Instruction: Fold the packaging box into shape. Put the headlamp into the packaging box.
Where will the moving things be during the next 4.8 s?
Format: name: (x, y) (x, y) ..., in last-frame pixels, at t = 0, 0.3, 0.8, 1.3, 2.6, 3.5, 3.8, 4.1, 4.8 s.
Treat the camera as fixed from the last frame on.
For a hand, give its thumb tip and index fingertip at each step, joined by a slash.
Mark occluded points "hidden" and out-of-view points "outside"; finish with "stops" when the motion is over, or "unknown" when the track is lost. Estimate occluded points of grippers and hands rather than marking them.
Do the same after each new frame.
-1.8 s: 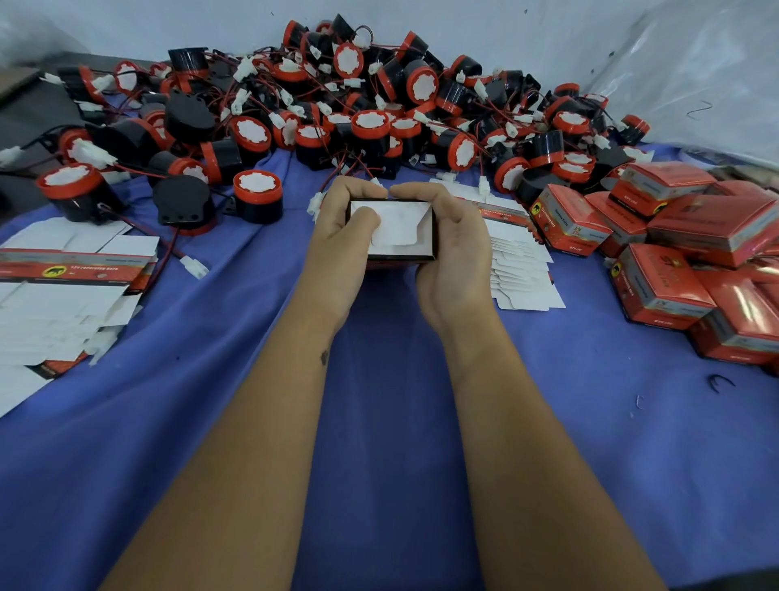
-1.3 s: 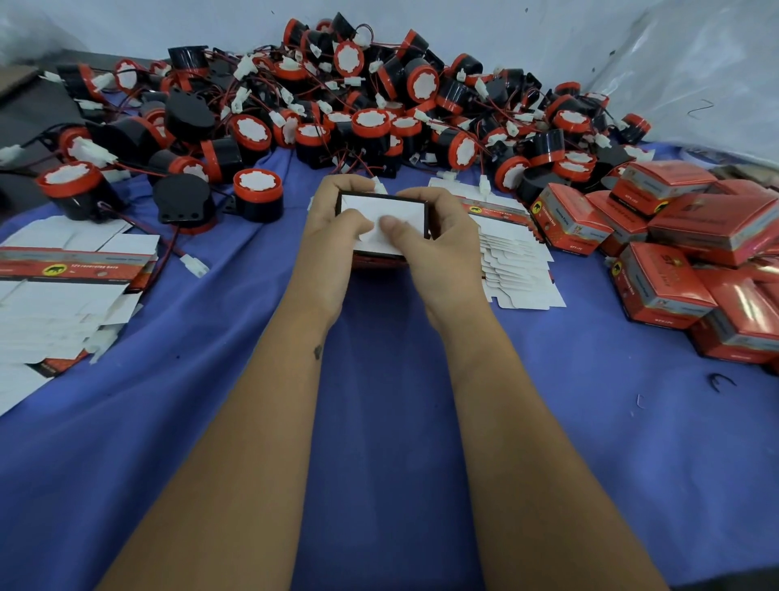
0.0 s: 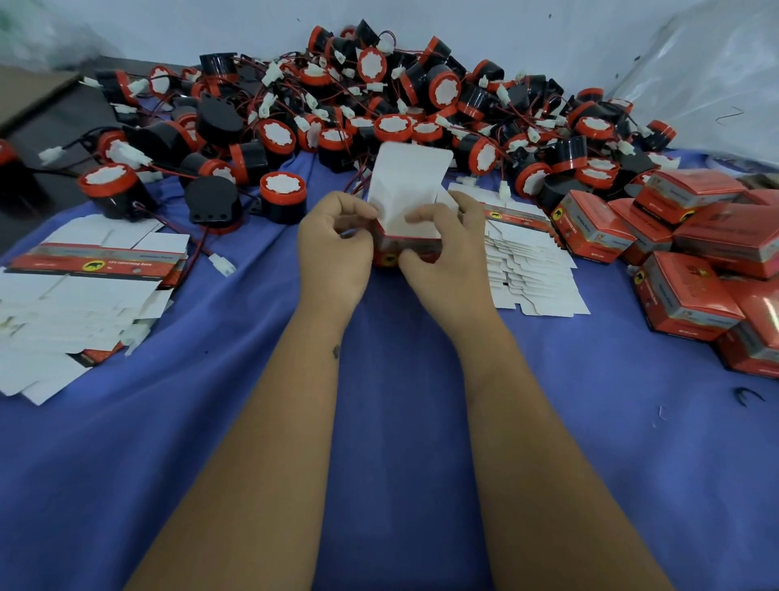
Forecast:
red packaging box: (405, 219) (404, 219) (400, 223) (404, 215) (407, 238) (408, 227) stops
red and black wired headlamp: (282, 196) (282, 196) (318, 206) (263, 168) (391, 183) (389, 229) stops
left hand: (355, 244)/(375, 217) (313, 222)/(313, 185) (340, 216)/(289, 173) (279, 166)/(244, 142) (397, 218)/(388, 141) (415, 231)/(393, 181) (416, 226)/(397, 181) (402, 233)/(392, 179) (399, 231)/(387, 190)
right hand: (410, 255)/(405, 222) (398, 255)/(411, 248) (417, 235)/(416, 223) (417, 236)/(416, 198) (487, 183)/(481, 170) (473, 201)/(449, 192) (430, 209)/(426, 196) (443, 201)/(438, 183) (431, 241)/(420, 198)

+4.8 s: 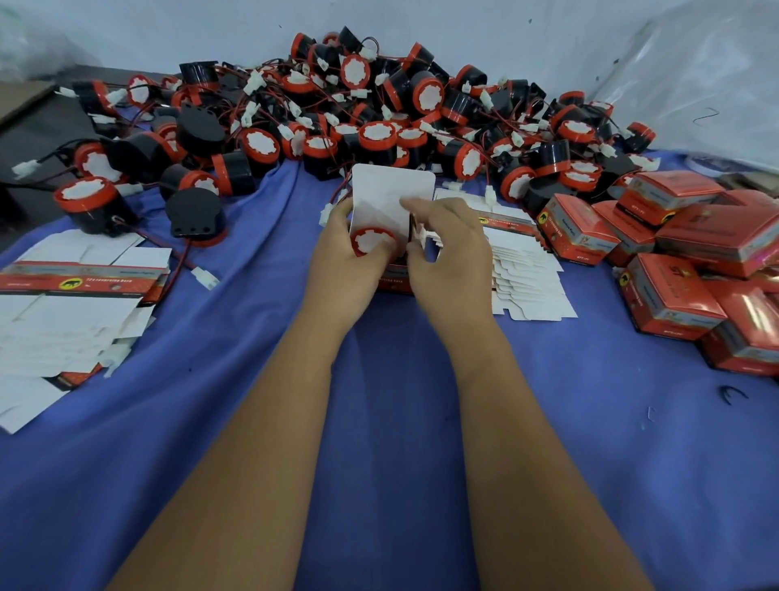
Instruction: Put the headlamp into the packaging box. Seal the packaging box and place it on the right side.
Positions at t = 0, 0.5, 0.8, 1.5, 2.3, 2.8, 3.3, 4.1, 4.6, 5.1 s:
red packaging box: (391, 234) (390, 236) (392, 235) (392, 241) (400, 260) (395, 260) (393, 257) (395, 248) (395, 248) (395, 239)
left hand: (385, 239)/(372, 198) (391, 219)/(376, 203) (377, 231)/(374, 204) (386, 236)/(365, 222) (385, 242)/(400, 220) (385, 267)/(388, 228) (372, 246)/(385, 215) (386, 255)/(389, 246) (389, 250)/(393, 245) (382, 253)/(395, 248)
right hand: (418, 248)/(405, 206) (405, 241)/(389, 220) (406, 240)/(448, 183) (413, 240)/(419, 206) (437, 248)/(414, 233) (399, 266)/(400, 226) (411, 249)/(406, 234) (409, 257)/(398, 235) (416, 252)/(408, 236) (419, 256)/(412, 257)

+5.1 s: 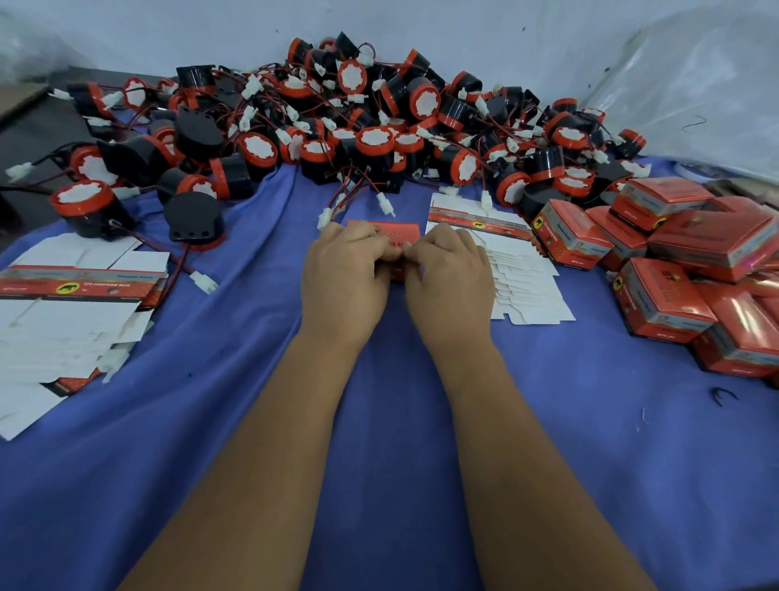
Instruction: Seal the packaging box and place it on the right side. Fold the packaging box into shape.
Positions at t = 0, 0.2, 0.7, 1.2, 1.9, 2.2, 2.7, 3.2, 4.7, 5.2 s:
red packaging box: (394, 244) (391, 243) (458, 242) (628, 271) (611, 286) stops
red packaging box: hidden hidden hidden (490, 224) (463, 220) (389, 216) (393, 214) (413, 217) (408, 238) (408, 241)
red packaging box: hidden hidden hidden hidden hidden (400, 238) (406, 301) stops
left hand: (381, 258)/(394, 253) (379, 255)/(400, 243) (425, 239)/(448, 211) (506, 313)/(520, 303) (378, 241)/(385, 222) (355, 209)/(322, 184) (376, 233)/(359, 185) (431, 252)/(412, 185) (385, 223)/(394, 188) (369, 229)/(377, 188)
right hand: (417, 260)/(410, 262) (398, 273)/(407, 262) (435, 250)/(458, 225) (605, 291)/(613, 274) (490, 241)/(487, 242) (448, 251)/(436, 244) (443, 234)/(440, 237) (464, 218)/(459, 225) (412, 233)/(415, 212) (451, 200)/(415, 188)

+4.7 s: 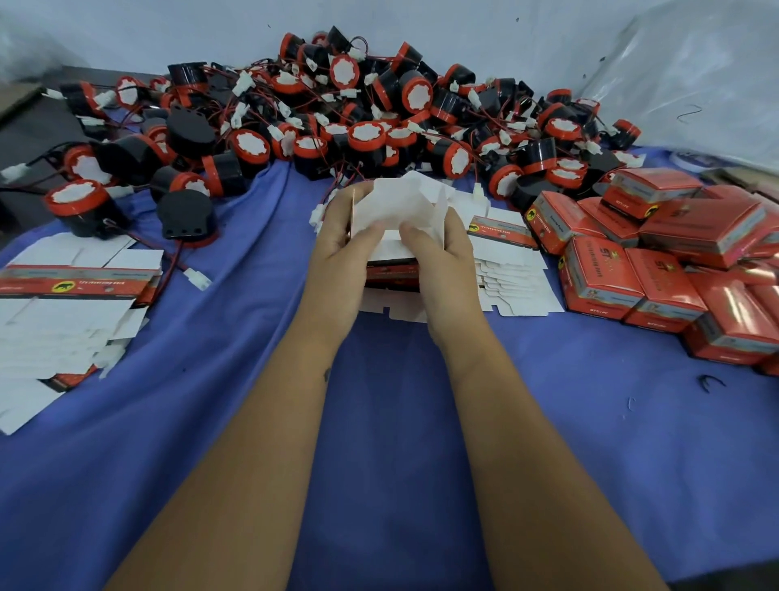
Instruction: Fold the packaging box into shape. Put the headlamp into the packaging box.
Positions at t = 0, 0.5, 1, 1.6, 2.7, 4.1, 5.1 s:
red packaging box: (397, 232) (398, 235) (386, 237) (393, 243) (383, 217) (373, 211) (373, 211)
red and black wired headlamp: (186, 216) (186, 216) (186, 216) (186, 216) (186, 216) (238, 146) (353, 212)
left hand: (374, 218)/(382, 182) (359, 224)/(366, 183) (354, 220)/(370, 179) (379, 231)/(380, 188) (248, 222)/(260, 186) (243, 142)/(227, 128) (382, 229)/(335, 202)
right hand: (402, 227)/(403, 206) (438, 194)/(404, 182) (401, 236)/(399, 195) (410, 232)/(410, 202) (396, 262)/(395, 242) (388, 210)/(343, 218) (456, 213)/(456, 196)

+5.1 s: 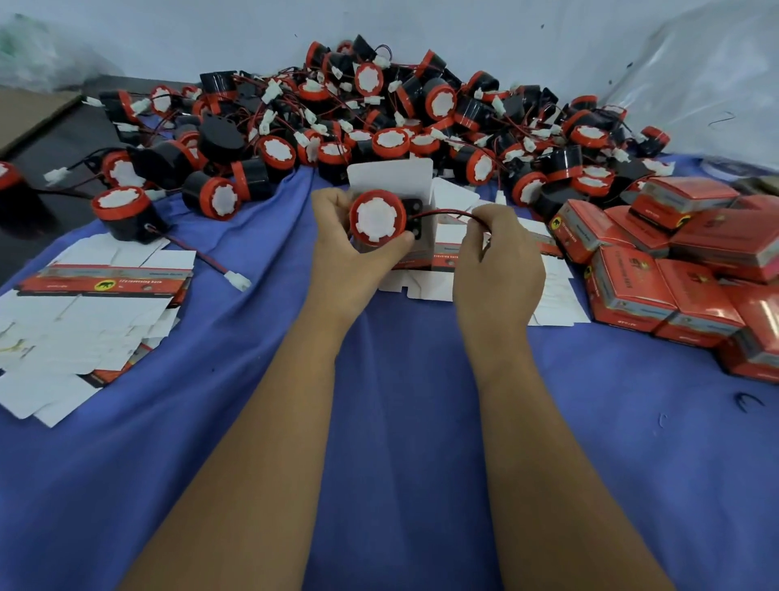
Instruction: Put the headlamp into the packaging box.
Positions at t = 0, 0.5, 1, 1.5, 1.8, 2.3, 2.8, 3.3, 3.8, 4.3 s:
red packaging box: (399, 222) (399, 230) (406, 236) (410, 236) (402, 237) (406, 236) stops
red and black wired headlamp: (379, 218) (378, 226) (394, 238) (400, 243) (393, 240) stops
left hand: (406, 236)/(362, 209) (388, 215)/(377, 186) (410, 226)/(388, 214) (425, 238)/(393, 216) (415, 235)/(384, 208) (411, 239)/(385, 208) (411, 242)/(391, 197) (398, 244)/(389, 206) (412, 227)/(393, 207) (394, 240)/(394, 206)
right hand: (482, 221)/(482, 204) (468, 224)/(462, 205) (455, 241)/(423, 223) (440, 220)/(445, 197) (448, 220)/(464, 207) (445, 235)/(444, 271) (431, 224)/(427, 242) (429, 234)/(436, 257) (424, 245)/(421, 249) (427, 249)/(431, 210)

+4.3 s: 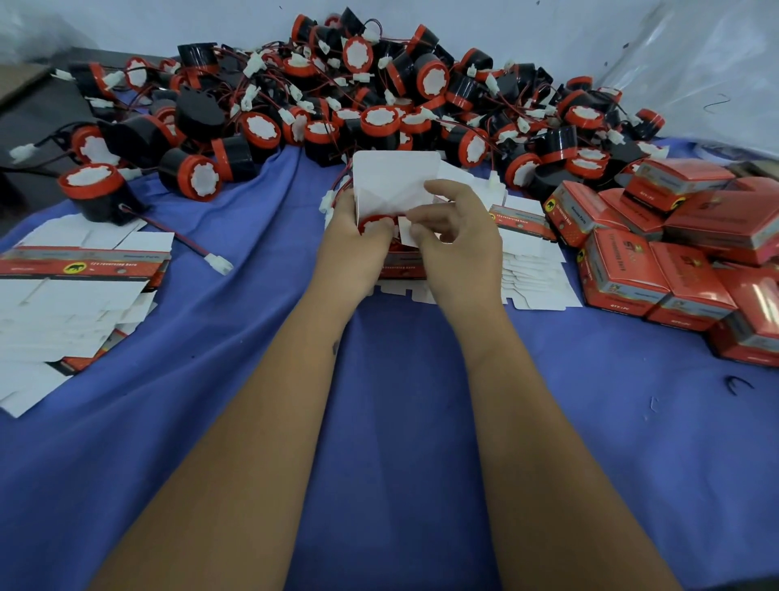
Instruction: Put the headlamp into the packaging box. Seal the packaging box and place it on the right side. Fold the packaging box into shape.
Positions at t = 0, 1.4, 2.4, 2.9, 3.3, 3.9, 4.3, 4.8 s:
red packaging box: (397, 222) (394, 233) (401, 230) (406, 230) (592, 173) (664, 213) stops
red packaging box: (402, 285) (402, 285) (402, 285) (402, 285) (436, 237) (424, 233) (394, 223) (361, 209)
left hand: (383, 222)/(383, 186) (381, 244)/(373, 203) (375, 250)/(388, 219) (373, 241)/(390, 224) (432, 273)/(447, 228) (390, 253)/(394, 219) (347, 246)/(363, 202) (329, 194)/(331, 183)
right hand: (417, 231)/(422, 190) (406, 247)/(414, 209) (417, 251)/(422, 244) (408, 255)/(420, 240) (587, 177)/(619, 176) (464, 213)/(484, 186) (385, 269)/(404, 210) (403, 233)/(395, 236)

